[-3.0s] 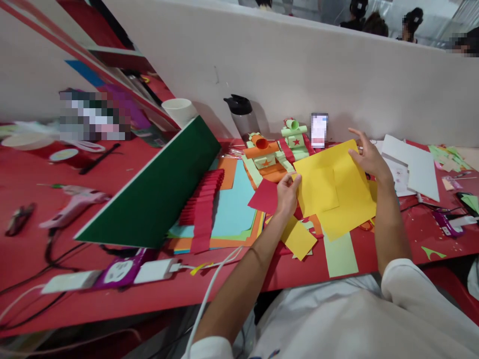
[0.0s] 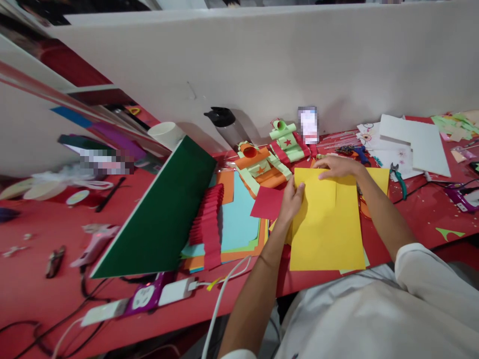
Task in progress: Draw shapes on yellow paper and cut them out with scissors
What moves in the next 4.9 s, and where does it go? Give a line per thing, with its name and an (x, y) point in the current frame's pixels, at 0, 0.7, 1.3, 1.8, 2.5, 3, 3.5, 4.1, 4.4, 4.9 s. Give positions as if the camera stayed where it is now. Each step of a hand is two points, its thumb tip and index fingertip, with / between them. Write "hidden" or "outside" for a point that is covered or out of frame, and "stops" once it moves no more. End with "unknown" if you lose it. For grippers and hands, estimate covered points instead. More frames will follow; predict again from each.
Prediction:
large yellow paper sheet: (327, 219) (327, 216) (327, 217) (329, 217) (332, 210) (332, 211) (329, 210) (327, 208) stops
left hand: (305, 180)/(303, 173) (301, 180)/(301, 173) (302, 180)/(304, 176) (302, 181)/(305, 176) (310, 190)/(311, 181) (308, 190)/(309, 182) (308, 183)/(307, 177) (307, 183)/(304, 178) stops
right hand: (318, 178)/(313, 176) (326, 169)/(318, 166) (320, 169)/(312, 169) (315, 170)/(307, 169) (318, 165)/(311, 163) (318, 165)/(312, 163) (318, 163)/(312, 160) (327, 162)/(323, 160) stops

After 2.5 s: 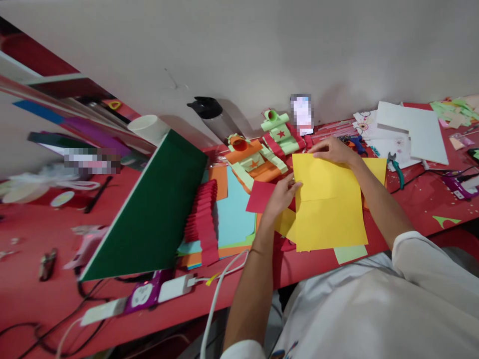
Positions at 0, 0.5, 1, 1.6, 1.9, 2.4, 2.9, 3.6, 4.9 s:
large yellow paper sheet: (329, 202) (329, 203) (325, 202) (325, 200) (323, 200) (322, 199) (322, 199) (322, 199) (321, 216)
small yellow paper square: (314, 177) (315, 178) (314, 176) (312, 175) (311, 174) (309, 174) (309, 174) (309, 173) (306, 187)
left hand: (305, 182)/(307, 173) (304, 182)/(304, 174) (303, 176)/(302, 169) (302, 175)/(300, 171) (301, 176)/(298, 170) (299, 175)/(298, 170) (299, 176)/(299, 173) (298, 175)/(298, 177) (295, 190)/(283, 173)
right hand: (314, 156)/(306, 154) (313, 156)/(307, 155) (313, 154)/(307, 152) (323, 153)/(319, 151) (328, 155)/(320, 150) (326, 153)/(321, 149) (325, 151)/(321, 149) (325, 150)/(321, 149) (314, 166)/(310, 167)

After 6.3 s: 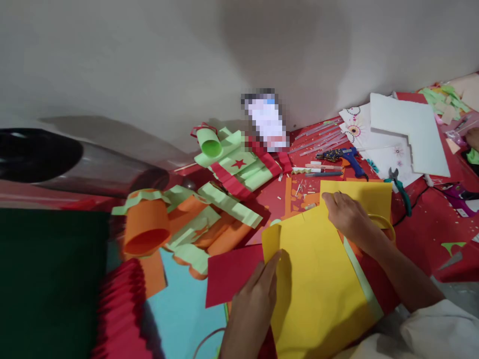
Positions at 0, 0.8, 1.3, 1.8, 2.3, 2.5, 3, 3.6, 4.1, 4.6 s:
small yellow paper square: (294, 242) (292, 234) (286, 237) (280, 235) stops
left hand: (268, 271)/(279, 251) (278, 258)/(284, 244) (280, 261)/(279, 255) (300, 246)/(307, 233) (301, 242)/(304, 236) stops
right hand: (333, 205)/(323, 198) (311, 207)/(301, 205) (310, 222)/(300, 226) (311, 221)/(299, 226) (307, 203)/(304, 199) (309, 200)/(303, 204) (304, 210)/(295, 203) (301, 217)/(292, 209) (301, 215)/(294, 209) (306, 211)/(301, 209)

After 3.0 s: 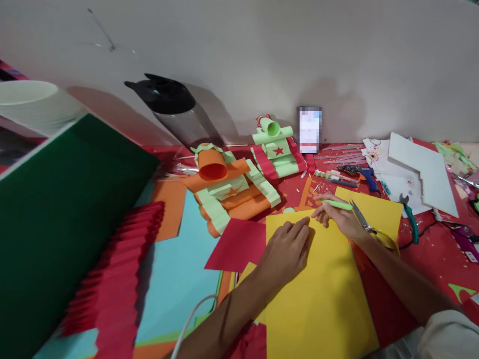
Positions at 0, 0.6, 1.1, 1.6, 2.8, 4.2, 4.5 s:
light green pen: (336, 204) (326, 211) (328, 209) (332, 208) stops
right hand: (321, 203)/(312, 198) (314, 212)/(306, 204) (315, 210)/(308, 205) (319, 210)/(314, 207) (320, 209)/(324, 210) (321, 212)/(324, 212) (322, 214)/(324, 213)

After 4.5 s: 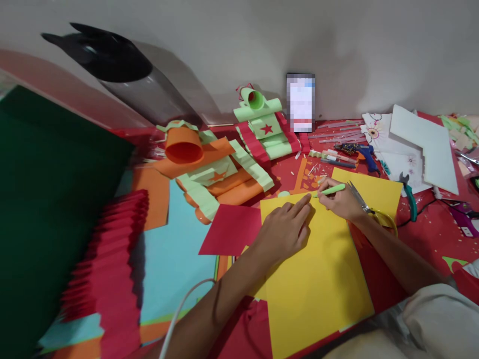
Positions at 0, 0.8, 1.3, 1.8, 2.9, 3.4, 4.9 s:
light green pen: (330, 190) (330, 190) (331, 192) (332, 193) (332, 195) (334, 206) (336, 212)
left hand: (302, 225)/(307, 215) (302, 224)/(308, 215) (309, 222)/(309, 214) (309, 222)/(309, 216) (310, 222)/(311, 214) (309, 222)/(310, 213) (311, 219)/(311, 212)
right hand: (318, 196)/(320, 196) (319, 195)/(320, 195) (319, 199)/(321, 199) (319, 200)/(323, 200) (319, 205)/(323, 204) (321, 210)/(324, 210) (324, 216)/(326, 216)

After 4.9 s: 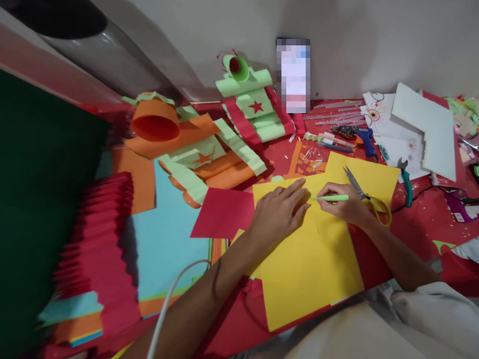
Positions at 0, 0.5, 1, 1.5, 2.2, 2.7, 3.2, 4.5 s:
light green pen: (331, 197) (331, 199) (332, 199) (332, 200) (332, 204) (333, 205) (334, 209) (334, 214)
left hand: (305, 204)/(306, 197) (304, 202)/(307, 198) (306, 202)/(307, 198) (307, 204)/(306, 197) (308, 209)/(306, 195) (309, 216)/(306, 196) (311, 220)/(305, 195) (310, 221)/(306, 194)
right hand: (318, 201)/(320, 201) (318, 202)/(320, 202) (320, 204)/(322, 205) (320, 204)/(321, 205) (324, 210)/(323, 211) (324, 211)/(324, 213) (323, 217)/(325, 217) (327, 224)/(325, 224)

